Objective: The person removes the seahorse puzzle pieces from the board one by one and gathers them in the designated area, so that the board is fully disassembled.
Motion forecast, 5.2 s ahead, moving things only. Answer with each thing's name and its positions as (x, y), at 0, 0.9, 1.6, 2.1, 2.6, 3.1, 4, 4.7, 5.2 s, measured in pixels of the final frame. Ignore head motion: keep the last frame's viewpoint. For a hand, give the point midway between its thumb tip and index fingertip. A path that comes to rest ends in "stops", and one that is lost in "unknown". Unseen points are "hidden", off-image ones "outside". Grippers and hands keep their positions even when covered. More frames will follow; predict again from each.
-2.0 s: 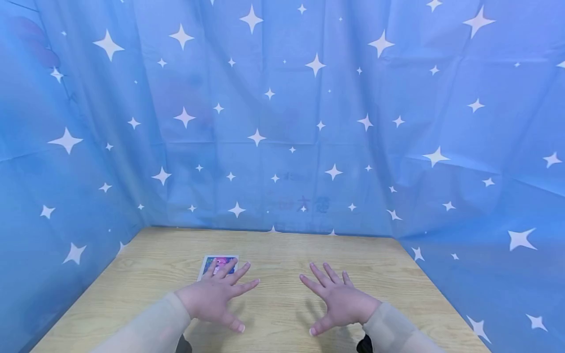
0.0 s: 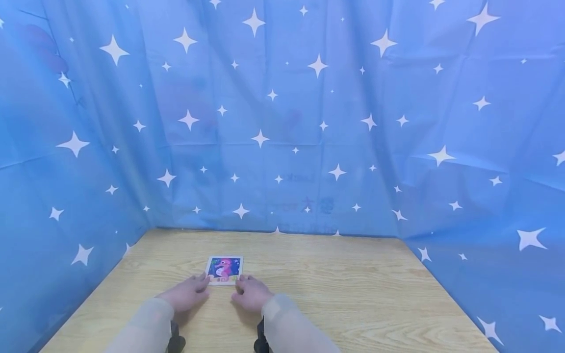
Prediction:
seahorse puzzle board: (224, 271) (234, 274) (257, 282) (272, 291) (283, 300) (287, 306) stops
blue-green corner puzzle piece: (215, 262) (226, 265) (247, 272) (261, 281) (271, 290) (276, 294) stops
pink seahorse head puzzle piece: (226, 263) (235, 265) (257, 273) (271, 281) (282, 289) (286, 294) stops
dark blue starry puzzle piece: (236, 263) (246, 266) (266, 273) (283, 281) (293, 289) (298, 293) (300, 294) (300, 294) hidden
left hand: (216, 286) (227, 291) (252, 299) (268, 312) (279, 325) (284, 335) (283, 333) (293, 336) (294, 334)
right hand: (240, 290) (254, 293) (278, 304) (296, 314) (308, 325) (313, 333) (314, 334) (314, 333) (298, 298)

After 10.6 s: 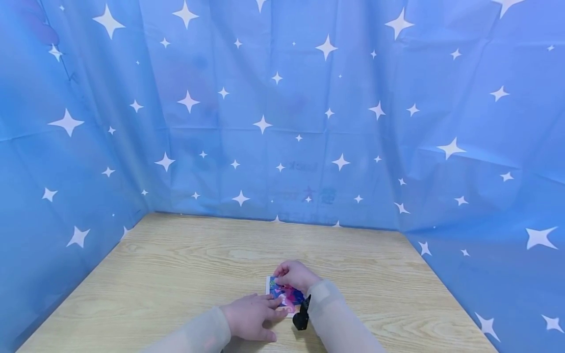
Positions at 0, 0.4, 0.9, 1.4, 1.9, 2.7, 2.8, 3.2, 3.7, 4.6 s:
blue-green corner puzzle piece: (275, 282) (274, 281) (274, 280) (275, 281) (277, 279) (306, 274) (312, 275) (323, 277) stops
right hand: (281, 281) (282, 280) (281, 279) (282, 279) (285, 276) (314, 271) (319, 271) (332, 274) stops

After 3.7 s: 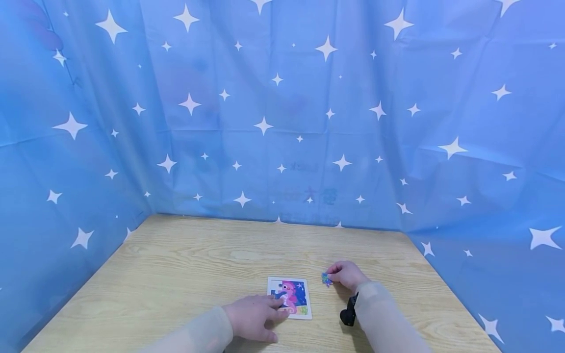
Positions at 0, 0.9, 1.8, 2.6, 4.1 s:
right hand: (335, 277) (335, 275) (290, 282) (289, 287) (288, 288)

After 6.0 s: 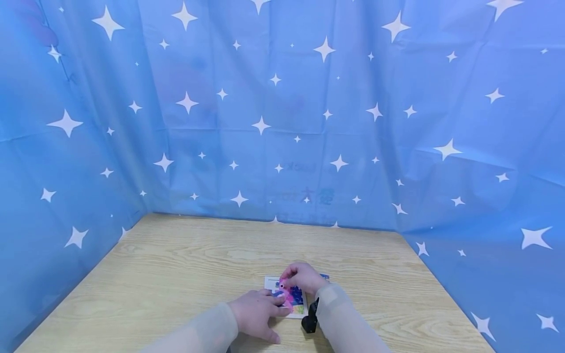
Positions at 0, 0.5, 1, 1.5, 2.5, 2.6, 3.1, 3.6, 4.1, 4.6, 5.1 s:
pink seahorse head puzzle piece: (282, 283) (282, 283) (283, 283) (283, 283) (283, 281) (284, 280) (302, 271) (330, 276) (342, 280) stops
right hand: (289, 284) (289, 284) (289, 283) (290, 281) (291, 277) (292, 276) (309, 269) (337, 273) (348, 279) (348, 278) (336, 271)

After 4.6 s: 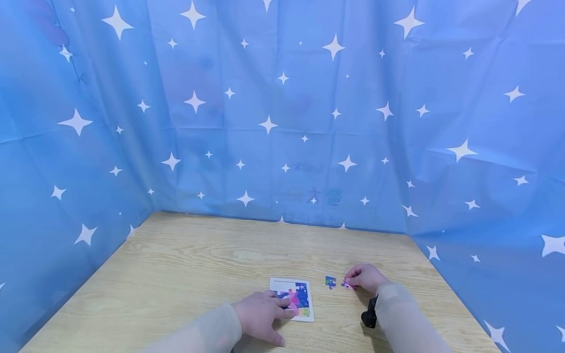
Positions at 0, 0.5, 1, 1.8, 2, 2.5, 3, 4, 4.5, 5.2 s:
left hand: (299, 331) (299, 331) (299, 331) (300, 331) (302, 327) (310, 324) (310, 322) unknown
right hand: (355, 282) (343, 274) (309, 276) (303, 291) (303, 291) (304, 292) (303, 293) (304, 291) (305, 287) (307, 287)

